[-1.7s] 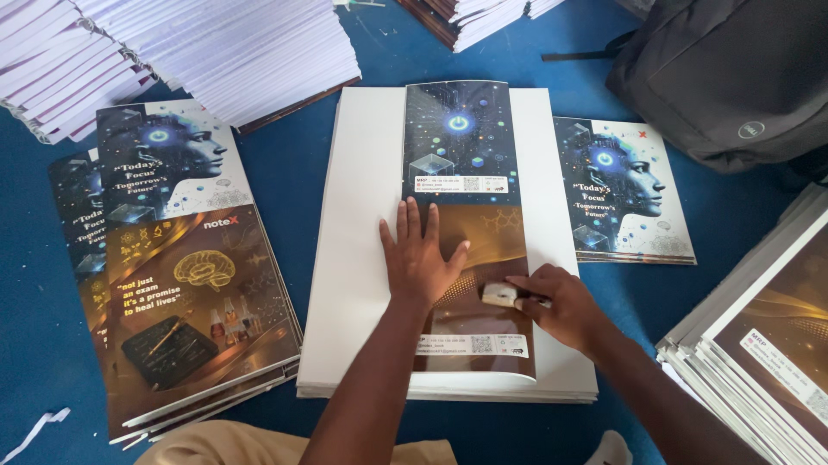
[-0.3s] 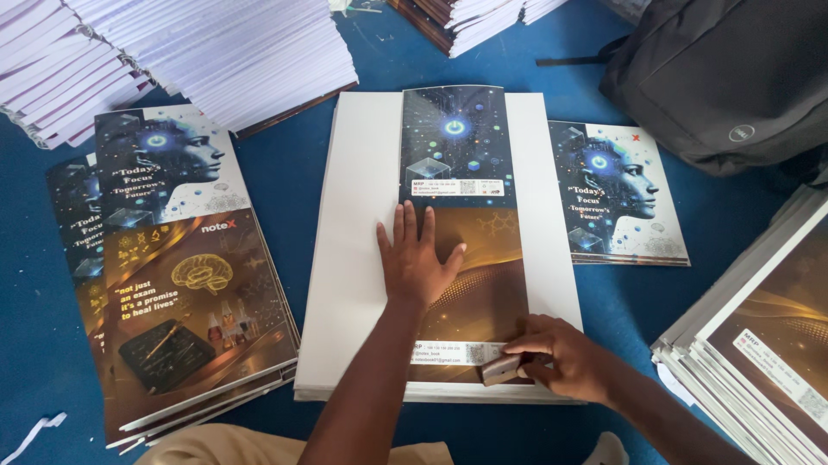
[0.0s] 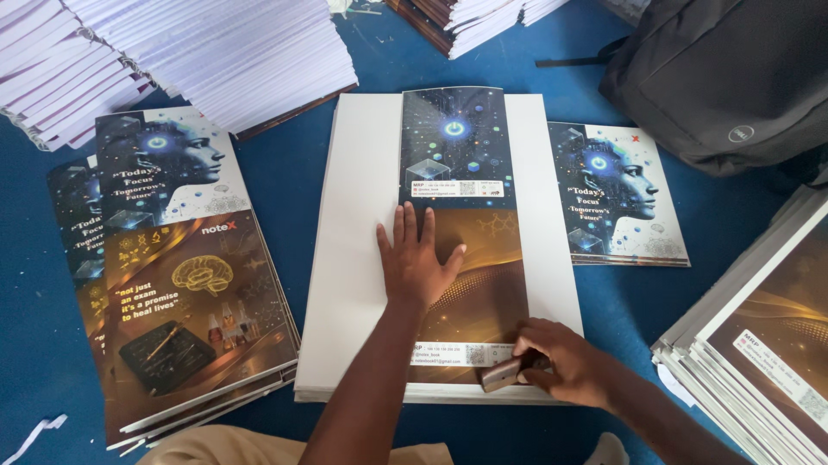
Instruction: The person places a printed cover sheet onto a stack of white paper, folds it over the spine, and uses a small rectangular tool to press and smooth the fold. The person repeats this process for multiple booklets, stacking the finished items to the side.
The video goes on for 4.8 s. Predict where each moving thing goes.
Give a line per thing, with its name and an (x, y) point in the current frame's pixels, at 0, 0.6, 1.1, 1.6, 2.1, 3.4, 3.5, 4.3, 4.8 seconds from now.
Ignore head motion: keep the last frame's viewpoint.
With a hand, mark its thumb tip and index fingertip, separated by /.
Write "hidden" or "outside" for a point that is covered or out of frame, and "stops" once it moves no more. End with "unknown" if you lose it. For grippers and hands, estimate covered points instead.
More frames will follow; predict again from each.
printed notebook cover sheet: (462, 230) (461, 229) (458, 226) (456, 225) (456, 222) (447, 220) (445, 217) (411, 218) (390, 239)
brown wooden creasing block: (515, 371) (508, 359) (519, 298) (557, 262) (584, 260) stops
left hand: (461, 248)/(426, 210) (461, 249)/(426, 210) (458, 244)/(421, 209) (457, 244)/(419, 207) (457, 242)/(422, 204) (514, 239)/(487, 200) (514, 230)/(498, 181) (434, 208)/(422, 174) (379, 224)/(352, 178)
right hand: (521, 382)/(515, 360) (513, 368)/(514, 352) (520, 310)/(530, 297) (555, 272)/(569, 260) (577, 276)/(598, 267) (571, 271)/(595, 276) stops

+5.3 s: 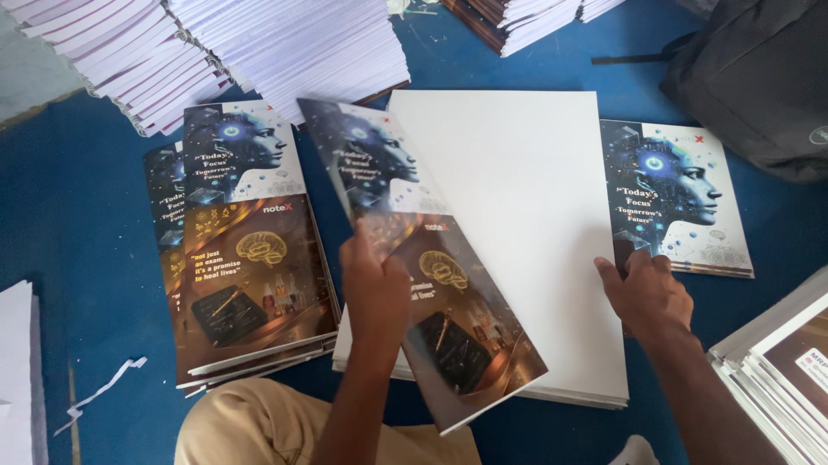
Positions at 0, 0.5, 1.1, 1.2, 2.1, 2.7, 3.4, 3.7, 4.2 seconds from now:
printed notebook cover sheet: (408, 252) (358, 270) (300, 266) (288, 262) (255, 223) (249, 211) stops
brown wooden creasing block: (625, 262) (627, 263) (626, 263) (626, 262) (622, 257) (627, 255) (632, 253) (637, 261) (645, 269)
left hand: (388, 264)/(358, 226) (339, 286)/(307, 253) (280, 277)/(246, 243) (267, 276)/(237, 245) (207, 234)/(195, 206) (198, 224)/(184, 208) (232, 223)/(186, 203) (227, 214)/(215, 182) (336, 225)/(330, 203)
right hand: (600, 263)/(629, 276) (602, 265)/(633, 276) (601, 265)/(633, 275) (600, 265)/(632, 274) (614, 267)/(635, 266) (619, 269)/(633, 271) (611, 266)/(632, 285) (630, 273)/(653, 269) (641, 281)/(667, 260)

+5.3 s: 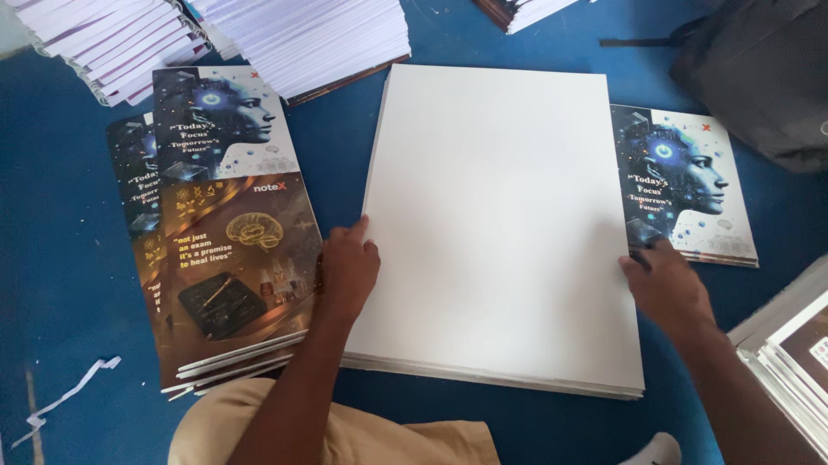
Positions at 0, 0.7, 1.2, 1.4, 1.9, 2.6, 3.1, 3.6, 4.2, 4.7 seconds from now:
left hand: (369, 243)/(363, 219) (369, 238)/(361, 216) (366, 231)/(357, 218) (366, 230)/(359, 216) (369, 228)/(353, 212) (371, 232)/(356, 216) (375, 230)/(375, 234) (372, 223)/(370, 231) (364, 275)/(360, 282) (364, 276)/(361, 275)
right hand: (624, 259)/(641, 258) (614, 262)/(640, 252) (622, 263)/(632, 257) (624, 264)/(636, 262) (624, 256)/(627, 255) (616, 259)/(635, 251) (624, 252)/(629, 253) (616, 264)/(633, 242) (615, 262)/(626, 255) (612, 277)/(622, 282)

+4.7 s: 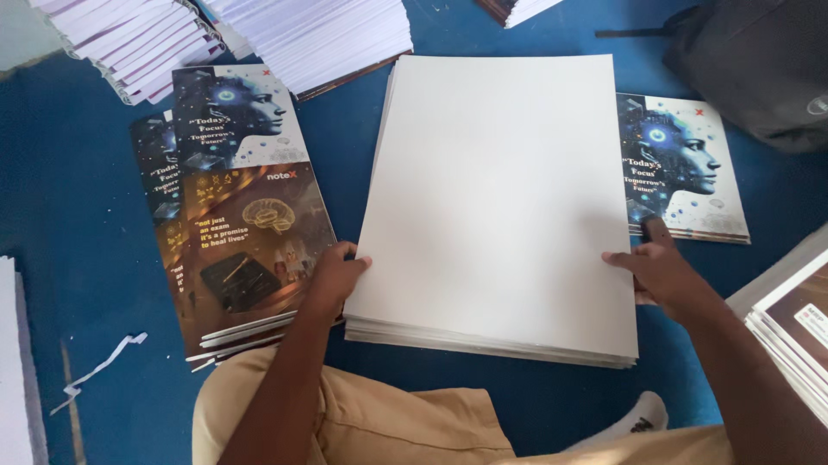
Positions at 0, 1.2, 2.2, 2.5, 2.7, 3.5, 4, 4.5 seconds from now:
left hand: (369, 258)/(366, 257) (367, 262)/(363, 273) (367, 269)/(366, 273) (361, 280)/(368, 278) (377, 288)/(379, 284) (449, 300)/(454, 299) (502, 314)/(510, 310) (540, 316)/(550, 314)
right hand: (603, 254)/(615, 262) (600, 267)/(613, 260) (601, 269)/(615, 262) (602, 271)/(614, 264) (603, 271)/(618, 265) (606, 272)/(617, 265) (613, 266)/(618, 266) (613, 265)/(615, 265)

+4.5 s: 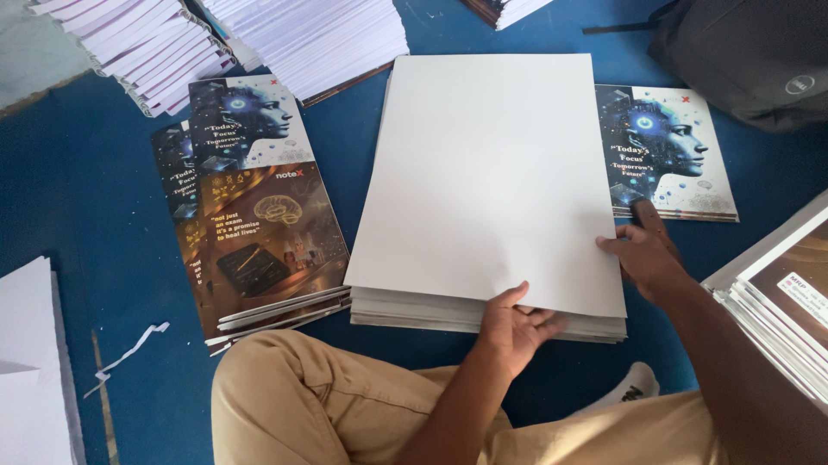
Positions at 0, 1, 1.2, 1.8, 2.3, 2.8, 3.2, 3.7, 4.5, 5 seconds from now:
printed notebook cover sheet: (488, 176) (493, 171) (496, 171) (503, 172) (510, 167) (513, 172) (519, 174) (525, 171) (526, 172) (517, 178)
left hand: (526, 285)/(537, 286) (491, 278)/(506, 287) (434, 264)/(442, 261) (367, 238)/(374, 239) (386, 218)/(380, 216) (388, 222)/(383, 211) (391, 220)/(388, 214) (398, 219)/(396, 211) (408, 222)/(402, 212) (408, 223)/(403, 211)
right hand: (598, 239)/(601, 241) (599, 236)/(608, 232) (605, 235)/(607, 235) (613, 235)/(626, 227) (624, 229)/(639, 202) (635, 219)/(644, 215) (643, 214)/(648, 215) (655, 204)/(655, 211) (638, 179)/(634, 197) (586, 175)/(589, 182)

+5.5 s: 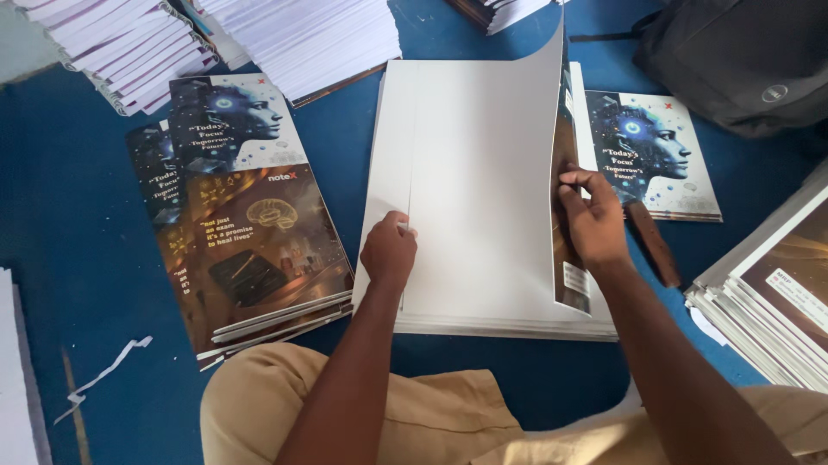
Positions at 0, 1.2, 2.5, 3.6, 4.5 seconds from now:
printed notebook cover sheet: (507, 186) (503, 183) (496, 177) (490, 173) (485, 174)
left hand: (411, 233)/(405, 222) (402, 226)/(398, 213) (420, 222)/(416, 212) (450, 211)/(438, 221) (436, 218)/(419, 212)
right hand: (564, 191)/(563, 181) (526, 193)/(546, 161) (489, 202)/(526, 149) (507, 186)/(530, 152) (488, 198)/(512, 155)

